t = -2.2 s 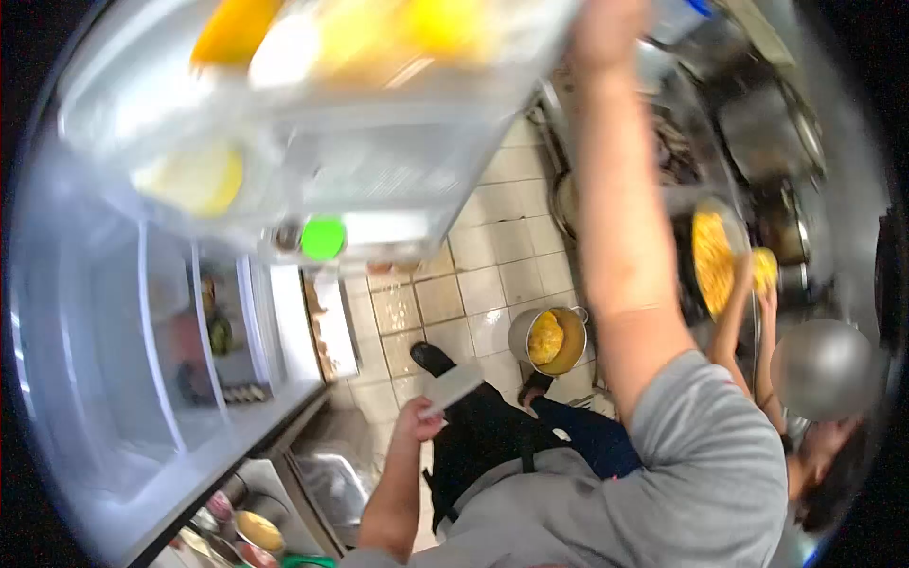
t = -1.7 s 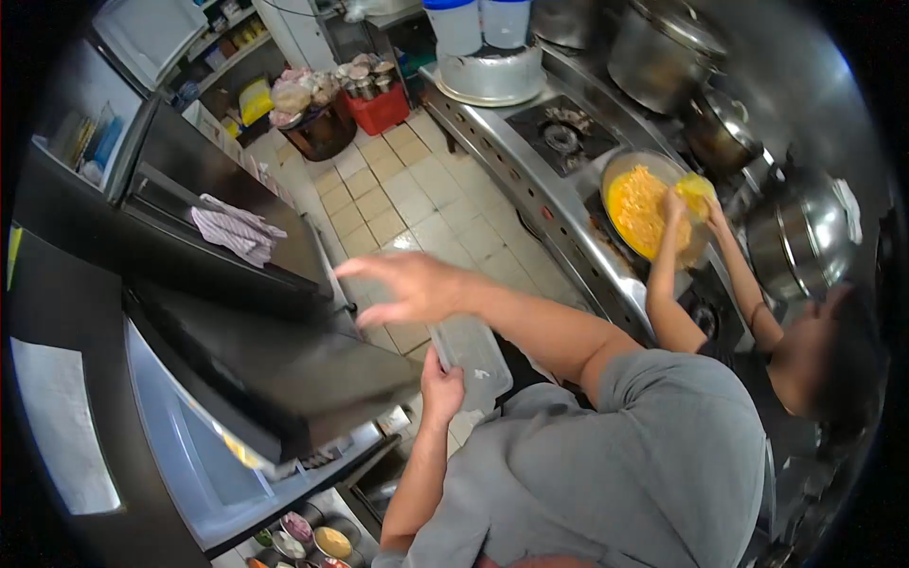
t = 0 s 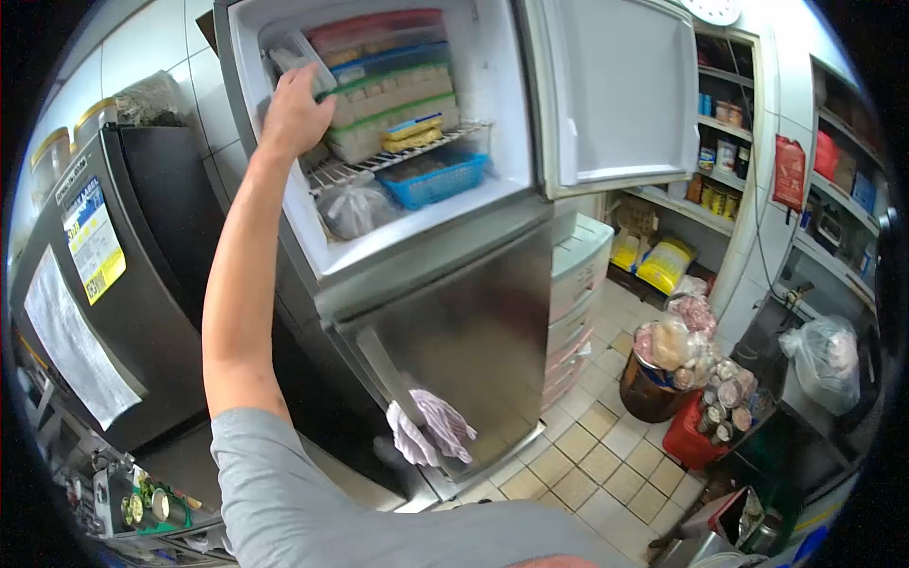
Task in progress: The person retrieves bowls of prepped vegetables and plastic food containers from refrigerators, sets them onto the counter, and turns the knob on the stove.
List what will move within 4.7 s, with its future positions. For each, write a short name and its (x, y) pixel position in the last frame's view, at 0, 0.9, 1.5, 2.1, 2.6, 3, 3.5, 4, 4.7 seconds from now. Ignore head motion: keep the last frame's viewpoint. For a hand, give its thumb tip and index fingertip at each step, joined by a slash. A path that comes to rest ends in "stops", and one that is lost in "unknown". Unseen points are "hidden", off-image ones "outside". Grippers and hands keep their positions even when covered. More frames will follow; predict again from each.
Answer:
small clear plastic container: hidden (287, 64) (295, 61) (325, 142) stops
pink plastic lid: (375, 27) (375, 27) (375, 27) (380, 24) (353, 38) (360, 33) (372, 24) (402, 5) outside
clear square container of white dumplings: (381, 43) (381, 43) (378, 39) (376, 35) (359, 46) (363, 39) (371, 32) (404, 11) (564, 0)

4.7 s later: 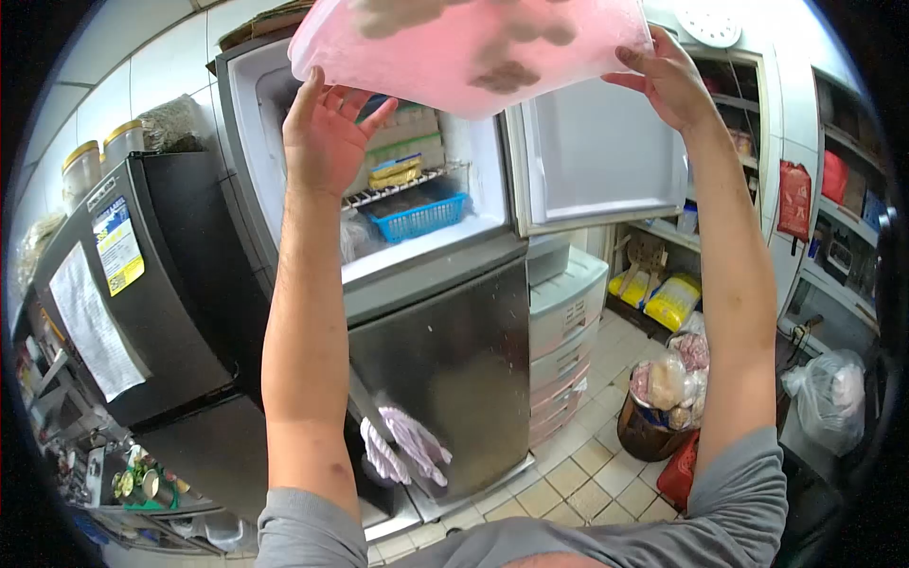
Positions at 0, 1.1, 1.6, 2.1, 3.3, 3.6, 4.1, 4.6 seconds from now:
dark steel refrigerator door with shelves: (213, 454) (213, 454) (213, 454) (213, 454) (213, 454) (213, 454) (225, 477) (198, 518)
pink plastic lid: (469, 35) (470, 487) (427, 498) (279, 550) outside (189, 540) (159, 514) (155, 518)
clear square container of white dumplings: (469, 50) (461, 493) (419, 501) (262, 552) (151, 522) (184, 540) (154, 511) (131, 505)
left hand: (309, 64)/(343, 54) (430, 535)/(420, 501) (411, 552)/(396, 529) outside/(280, 562) outside outside/(185, 562) (143, 533)/(152, 527) (139, 521)/(150, 515)
right hand: (617, 40)/(618, 20) (530, 469)/(534, 465) (473, 463)/(471, 466) (334, 537)/(322, 512) (206, 522)/(190, 507) (194, 503)/(185, 493) (190, 436)/(198, 440) (139, 543)/(157, 556)

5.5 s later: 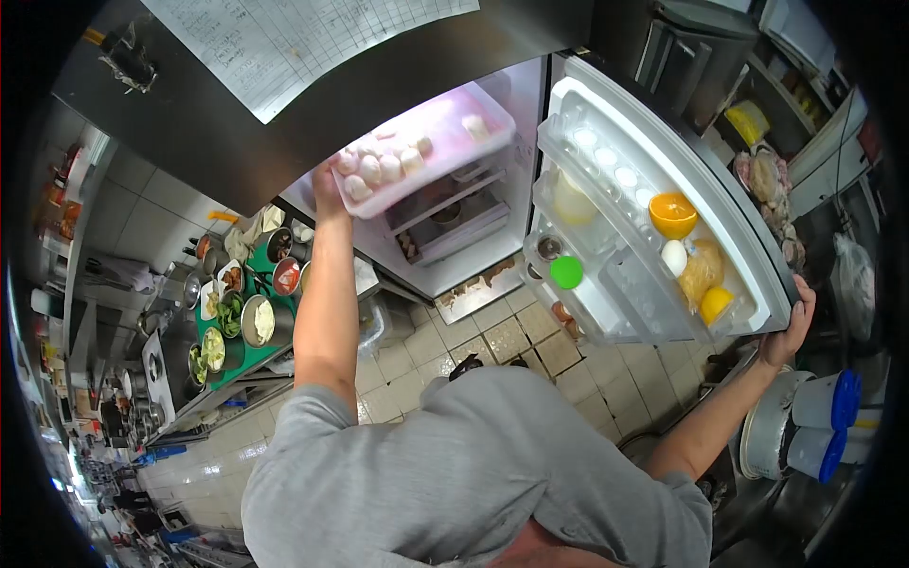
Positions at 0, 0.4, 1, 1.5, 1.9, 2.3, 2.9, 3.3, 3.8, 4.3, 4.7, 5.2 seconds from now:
dark steel refrigerator door with shelves: (646, 227) (639, 245) (556, 247) (450, 186) stops
pink plastic lid: (423, 153) (404, 116) hidden hidden hidden hidden hidden hidden hidden hidden hidden hidden
clear square container of white dumplings: (422, 148) (371, 156) (646, 115) hidden hidden hidden hidden hidden hidden hidden hidden hidden
left hand: (334, 150)/(357, 134) (333, 145)/(344, 145) (443, 354)/(440, 354) (531, 319)/(525, 312) (683, 135)/(681, 122) unknown
right hand: (800, 302)/(795, 283) (774, 365)/(776, 332) (716, 427)/(757, 435) unknown

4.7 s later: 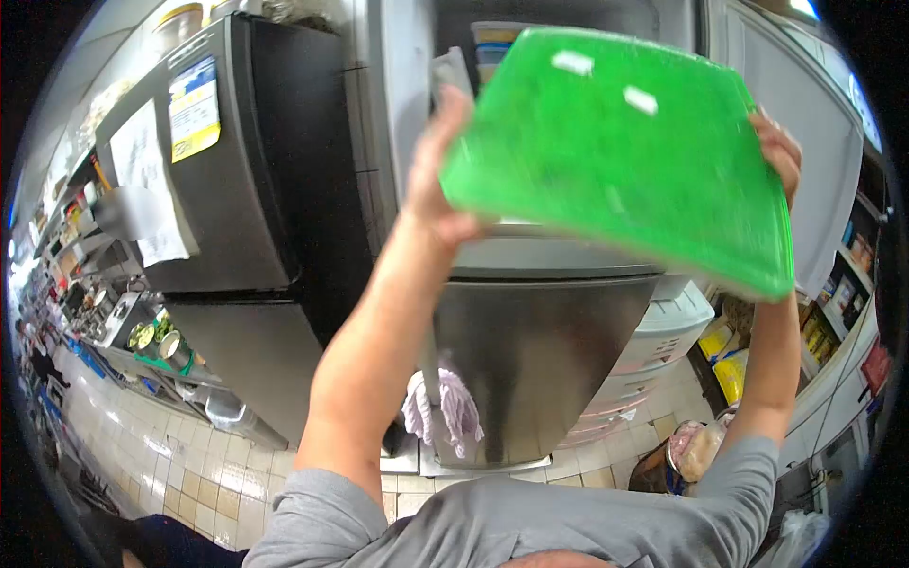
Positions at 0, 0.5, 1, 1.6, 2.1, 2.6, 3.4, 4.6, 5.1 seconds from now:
dark steel refrigerator door with shelves: (249, 355) (249, 355) (249, 355) (249, 355) (249, 355) (249, 355) (249, 355) (299, 395) (291, 417)
green plastic lid: (622, 153) (425, 376) (277, 477) (208, 469) (149, 437) (127, 423) (90, 373) (128, 368) (158, 378)
clear square container of meat dumplings: (614, 192) (432, 375) (280, 479) (213, 471) (153, 439) (130, 425) (91, 375) (111, 385) (154, 371)
freezer door with white lining: (810, 149) (739, 234) (654, 267) hidden hidden hidden hidden hidden hidden
left hand: (455, 106)/(522, 115) (371, 456)/(384, 410) (276, 531)/(270, 509) (192, 496)/(189, 483) (138, 452)/(138, 446) (119, 442)/(122, 438) (91, 389)/(92, 374) (88, 387)/(97, 381) (118, 359)/(132, 357)
right hand: (729, 153)/(758, 137) (758, 292)/(750, 287) (529, 448)/(537, 446) (222, 436)/(226, 431) (150, 409)/(153, 407) (126, 394)/(131, 396) (99, 367)/(103, 354) (168, 296)/(168, 288) (149, 364)/(155, 363)

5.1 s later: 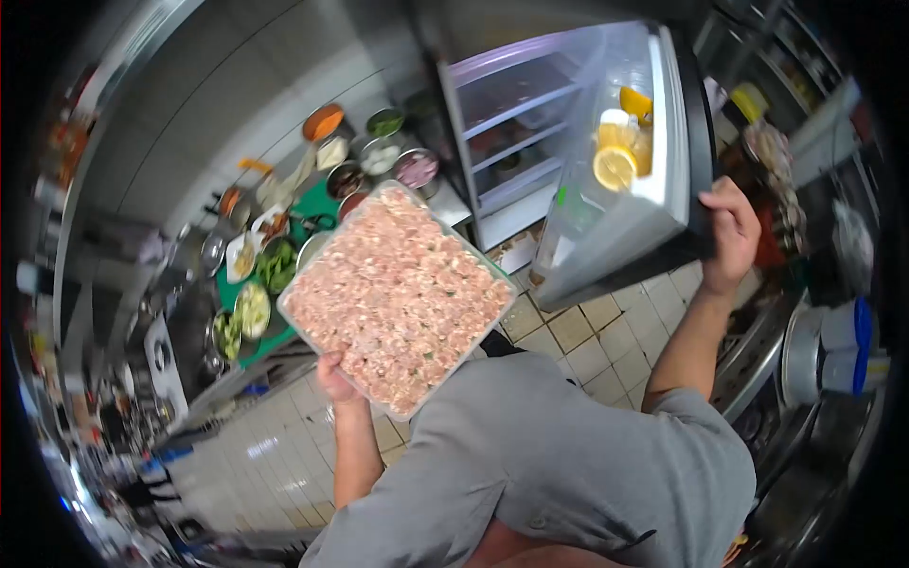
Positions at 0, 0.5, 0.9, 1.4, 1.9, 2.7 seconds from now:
dark steel refrigerator door with shelves: (625, 177) (594, 234) (602, 220) (606, 222) (597, 234) hidden
green plastic lid: (399, 304) (466, 250) (424, 263) (433, 183) (377, 186) hidden
clear square container of meat dumplings: (396, 298) (418, 277) (402, 211) (384, 185) (372, 175) hidden
left hand: (321, 373)/(330, 331) (362, 283)/(378, 262) (368, 230)/(384, 212) (372, 188)/(387, 170) (374, 196)/(379, 196) (306, 505)/(313, 505)
right hand: (687, 237)/(675, 223) (671, 297)/(675, 272) (696, 290)/(698, 267) (695, 292)/(696, 269) (694, 319)/(701, 291) (332, 366)/(343, 360)

